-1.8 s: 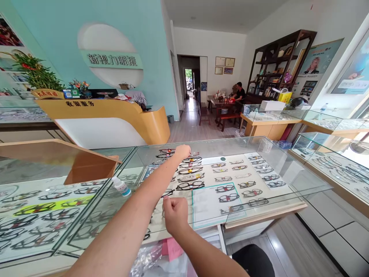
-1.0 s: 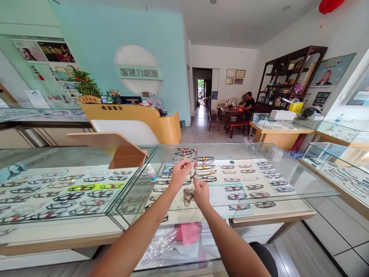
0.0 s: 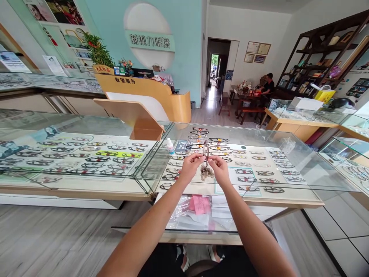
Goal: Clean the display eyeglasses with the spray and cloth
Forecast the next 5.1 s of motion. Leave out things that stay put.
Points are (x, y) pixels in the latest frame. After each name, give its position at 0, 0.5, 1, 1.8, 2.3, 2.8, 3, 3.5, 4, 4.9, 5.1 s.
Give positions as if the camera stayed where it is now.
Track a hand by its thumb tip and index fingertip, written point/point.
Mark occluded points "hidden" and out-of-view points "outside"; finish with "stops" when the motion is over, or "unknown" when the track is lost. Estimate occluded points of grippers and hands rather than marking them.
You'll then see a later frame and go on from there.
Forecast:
thin-rimmed eyeglasses: (206, 156) (205, 157) (208, 158) (206, 159) (205, 155) (210, 154) (210, 154) (209, 155) (214, 152) (204, 164) (204, 165)
small white spray bottle with blue label: (171, 146) (171, 146) (171, 146) (171, 146) (171, 146) (171, 146) (171, 146) (171, 148) (183, 153) (194, 160) (195, 160)
left hand: (206, 157)/(203, 159) (203, 155)/(201, 157) (207, 160)/(204, 162) (198, 152)/(196, 153) (207, 159)/(205, 158) (182, 147)/(184, 155) (169, 145)/(168, 148) (174, 151)/(171, 146) (181, 145)/(188, 153) (195, 153)/(197, 164) (196, 153)/(197, 165)
right hand: (209, 159)/(208, 161) (212, 158)/(211, 161) (224, 154)/(226, 154) (219, 158)/(221, 153) (205, 163)/(207, 152) (207, 162)/(205, 154) (208, 162)/(205, 155) (208, 161)/(205, 156) (211, 159)/(207, 154) (204, 161)/(200, 167) (204, 162)/(199, 168)

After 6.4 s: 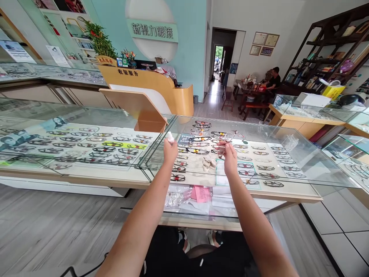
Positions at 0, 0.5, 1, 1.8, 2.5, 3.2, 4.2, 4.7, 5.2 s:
thin-rimmed eyeglasses: (224, 143) (226, 143) (233, 140) (232, 138) (209, 155) (207, 159) stops
beige cleaning cloth: (209, 163) (209, 163) (209, 163) (206, 158) (202, 146) (204, 150) stops
left hand: (176, 141)/(173, 141) (175, 145)/(170, 140) (200, 151)/(200, 143) (208, 153)/(207, 154) (198, 141)/(199, 142) (203, 145)/(205, 149) (207, 150)/(205, 150) (202, 144)/(202, 151) (206, 151)/(204, 149)
right hand: (226, 143)/(220, 145) (227, 144)/(220, 144) (228, 143)/(222, 145) (227, 143)/(221, 145) (213, 149)/(207, 154) (206, 155)/(201, 161) stops

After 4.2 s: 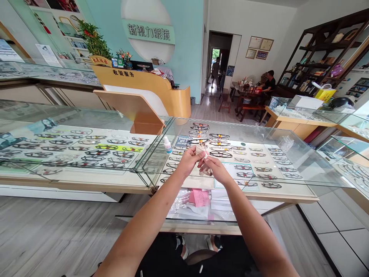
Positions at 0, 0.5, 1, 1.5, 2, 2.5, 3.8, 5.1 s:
thin-rimmed eyeglasses: (205, 162) (204, 163) (205, 163) (207, 163) (204, 164) (205, 164) (214, 161) (212, 158)
beige cleaning cloth: (201, 153) (200, 155) (201, 153) (203, 151) (200, 155) (200, 152) (203, 157) (210, 163)
left hand: (207, 153)/(204, 153) (200, 147)/(201, 154) (205, 154)/(202, 152) (202, 150)/(203, 151) (200, 147)/(201, 153) (206, 154)/(204, 152) (199, 144)/(204, 147) (212, 158)/(214, 160)
right hand: (203, 159)/(201, 166) (202, 161)/(200, 169) (204, 159)/(200, 167) (205, 158)/(201, 166) (202, 160)/(199, 169) (204, 159)/(201, 168) (219, 150)/(211, 155) (216, 151)/(209, 152)

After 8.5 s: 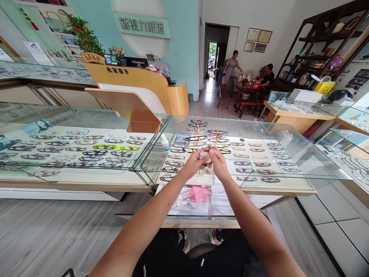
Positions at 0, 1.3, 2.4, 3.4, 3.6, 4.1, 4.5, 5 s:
thin-rimmed eyeglasses: (207, 155) (208, 154) (207, 155) (228, 138) (230, 134) (217, 159) (209, 157) (223, 61)
beige cleaning cloth: (205, 158) (205, 160) (204, 158) (209, 166) (207, 170) stops
left hand: (210, 156)/(211, 151) (209, 160)/(212, 152) (205, 149)/(208, 152) (212, 161)/(211, 162) (207, 154)/(208, 149) (211, 168)/(206, 138) (203, 169)/(193, 147) (208, 102)/(159, 1)
right hand: (210, 150)/(202, 152) (211, 149)/(204, 151) (209, 150)/(207, 161) (229, 141)/(220, 141) (231, 139)/(221, 142) (220, 157)/(220, 171) (231, 146)/(219, 148) (244, 100)/(286, 26)

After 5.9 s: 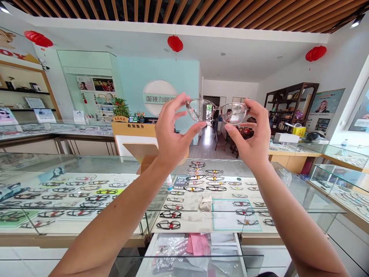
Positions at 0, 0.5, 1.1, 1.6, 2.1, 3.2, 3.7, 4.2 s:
thin-rimmed eyeglasses: (218, 112) (215, 120) (205, 150) (204, 163) (205, 165) (208, 166) stops
left hand: (206, 126)/(189, 95) (208, 131)/(192, 108) (198, 157)/(188, 145) (197, 168)/(189, 157) (198, 169)/(191, 159) (203, 171)/(194, 160) stops
right hand: (228, 127)/(245, 98) (228, 134)/(241, 111) (214, 157)/(221, 145) (210, 168)/(218, 157) (211, 169)/(219, 158) (215, 171)/(222, 159) stops

